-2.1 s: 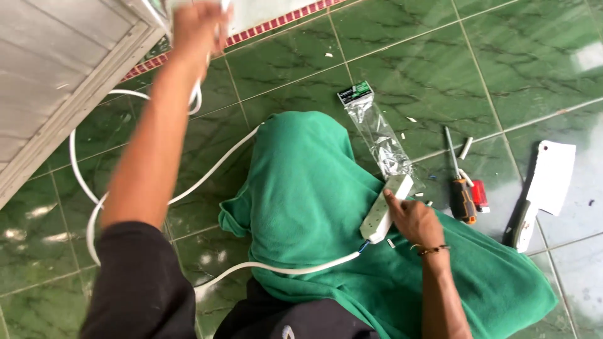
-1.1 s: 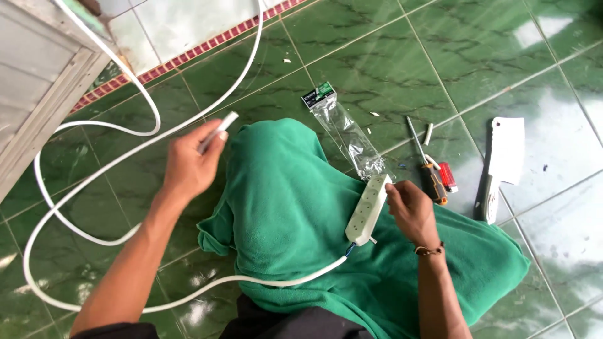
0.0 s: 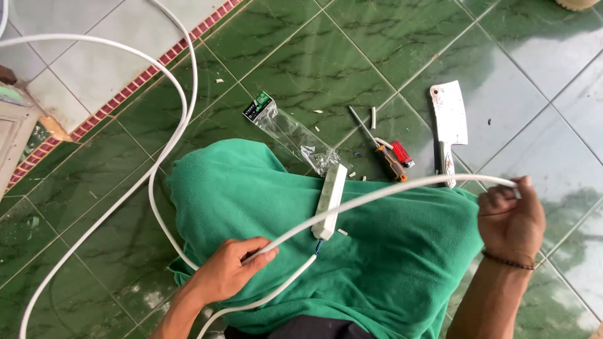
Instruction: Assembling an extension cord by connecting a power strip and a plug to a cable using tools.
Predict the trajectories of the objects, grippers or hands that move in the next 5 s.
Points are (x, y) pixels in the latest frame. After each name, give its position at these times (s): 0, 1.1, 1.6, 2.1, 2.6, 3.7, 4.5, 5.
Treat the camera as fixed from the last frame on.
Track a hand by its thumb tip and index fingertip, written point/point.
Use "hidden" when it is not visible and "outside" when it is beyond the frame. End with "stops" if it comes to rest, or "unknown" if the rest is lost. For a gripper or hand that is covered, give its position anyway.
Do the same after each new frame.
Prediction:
long white cable: (155, 168) (157, 141) (166, 93) (175, 74) (184, 123) (193, 119) stops
white two-pin plug: hidden hidden hidden hidden (327, 84) (419, 189) (424, 191) (416, 191)
small clear wrapper with bright green label: hidden hidden hidden hidden (329, 66) (435, 183) (428, 191) (419, 193)
left hand: (272, 256)/(274, 256) (253, 62)/(241, 68) (255, 62)/(251, 73) (266, 52)/(261, 64) (276, 104)/(267, 109) (405, 198)/(402, 187) (403, 191)/(422, 174) (392, 177)/(416, 174)
right hand: (529, 178)/(516, 186) (317, 100)/(317, 103) outside unknown

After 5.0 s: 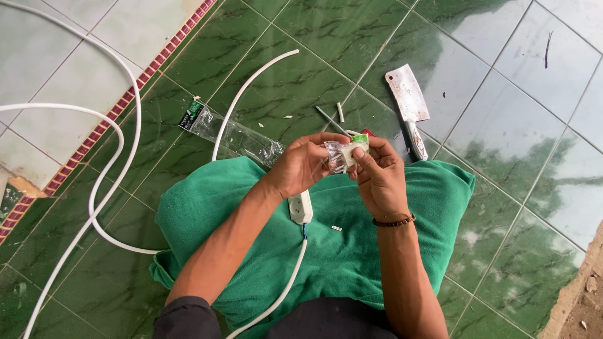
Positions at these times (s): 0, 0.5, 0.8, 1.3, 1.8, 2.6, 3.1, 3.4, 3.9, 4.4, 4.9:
white two-pin plug: (350, 154) (360, 146) (364, 146) (339, 149) (317, 125) (380, 145) (392, 147) (381, 143) (316, 113) (278, 113) (302, 112)
small clear wrapper with bright green label: (345, 153) (360, 146) (357, 150) (338, 150) (387, 143) (460, 184) stops
black and orange screwdriver: (334, 123) (334, 123) (334, 123) (334, 123) (334, 123) (334, 123) (334, 123) (334, 123) (334, 123) (344, 143) (362, 155)
left hand: (324, 147)/(345, 139) (330, 149)/(335, 135) (331, 150)/(340, 137) (324, 146)/(324, 151) (304, 130)/(308, 137) (364, 133)/(376, 125) (377, 145)/(390, 112) (367, 145)/(375, 110) (304, 110)/(325, 95) (277, 110)/(284, 95) (289, 104)/(316, 95)
right hand: (360, 151)/(360, 140) (372, 146)/(380, 142) (374, 148)/(380, 143) (377, 157)/(374, 152) (421, 153)/(423, 145) (375, 165)/(393, 139) (391, 169)/(400, 146) (377, 172)/(396, 146) (402, 152)/(413, 132) (355, 162)/(361, 146) (366, 166)/(366, 155)

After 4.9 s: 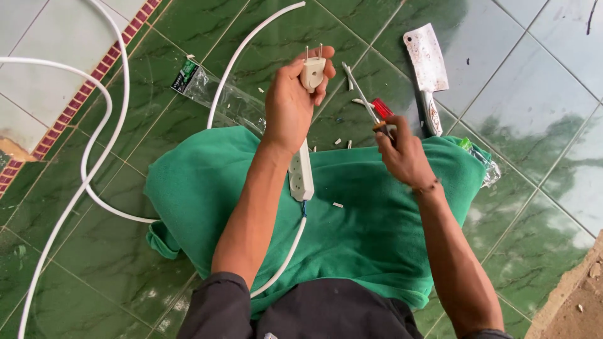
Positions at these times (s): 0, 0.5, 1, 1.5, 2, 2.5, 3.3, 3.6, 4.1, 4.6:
white two-pin plug: (313, 73) (327, 83) (332, 86) (335, 88) (349, 99) (360, 107) (358, 118) (356, 121) (348, 116) (348, 118)
black and orange screwdriver: (379, 125) (372, 179) (378, 179) (389, 181) (451, 187) (452, 181) (410, 208) (406, 211) (443, 211) (444, 203)
left hand: (298, 61)/(331, 51) (314, 69)/(350, 66) (318, 73)/(353, 74) (325, 79)/(353, 79) (335, 81)/(373, 78) (342, 87)/(385, 84) (348, 107)/(384, 96) (343, 105)/(383, 102) (332, 101)/(372, 96) (334, 97)/(376, 96)
right hand: (380, 137)/(381, 124) (377, 198)/(368, 168) (396, 189)/(371, 166) (396, 196)/(379, 168) (456, 207)/(446, 177) (456, 196)/(448, 169) (416, 228)/(408, 199) (416, 228)/(403, 204) (444, 240)/(444, 205) (451, 237)/(444, 197)

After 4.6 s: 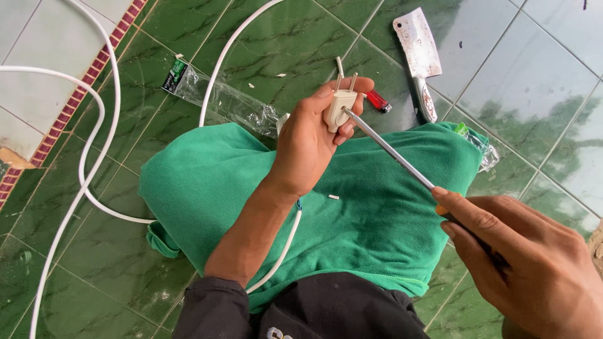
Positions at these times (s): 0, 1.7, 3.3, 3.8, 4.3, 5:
white two-pin plug: (339, 109) (346, 117) (374, 128) stops
black and orange screwdriver: (437, 194) (440, 209) hidden hidden hidden (448, 108)
left hand: (324, 88)/(368, 86) (336, 95)/(373, 102) (365, 106)/(398, 113) (366, 107)/(400, 114) (368, 109)/(401, 117) (367, 112)/(396, 118)
right hand: (448, 228)/(439, 188) (465, 223)/(422, 197) unknown

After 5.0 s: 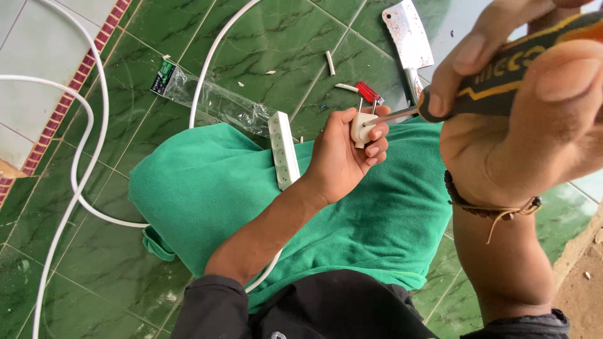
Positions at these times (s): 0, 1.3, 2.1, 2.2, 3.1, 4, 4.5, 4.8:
white two-pin plug: (363, 128) (361, 132) (359, 134) (359, 134) (360, 135) (333, 126) (323, 130) (332, 132)
black and orange screwdriver: (432, 105) (418, 91) (427, 106) (421, 106) (419, 125) (377, 120) stops
left hand: (354, 110)/(385, 115) (353, 115)/(383, 117) (350, 115)/(381, 118) (350, 116)/(381, 119) (350, 118)/(378, 119) (333, 132)/(333, 113) (325, 129)/(323, 116) (330, 137)/(331, 116)
right hand: outside (513, 146)/(480, 121) (569, 84)/(470, 62) (565, 93)/(473, 66) (563, 89)/(508, 84) (317, 113)/(316, 96) (359, 124)/(341, 117) (335, 154)/(335, 129)

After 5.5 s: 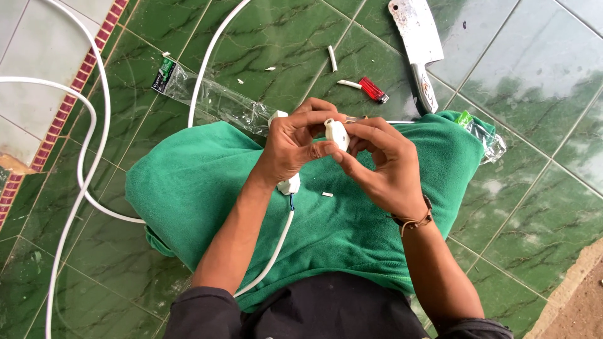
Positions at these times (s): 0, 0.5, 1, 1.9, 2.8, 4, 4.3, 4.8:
white two-pin plug: (336, 135) (340, 128) (351, 123) (347, 119) (352, 135) (330, 125) (337, 128) (329, 117)
left hand: (332, 148)/(340, 118) (338, 138)/(341, 116) (340, 136)/(343, 109) (339, 127)/(347, 111) (347, 151)/(356, 115) (308, 116)/(333, 108) (314, 124)/(339, 105) (320, 120)/(332, 93)
right hand: (334, 155)/(340, 127) (345, 143)/(343, 126) (364, 134)/(348, 127) (357, 135)/(355, 115) (354, 154)/(355, 117) (393, 121)/(392, 110) (340, 154)/(352, 132) (363, 124)/(375, 107)

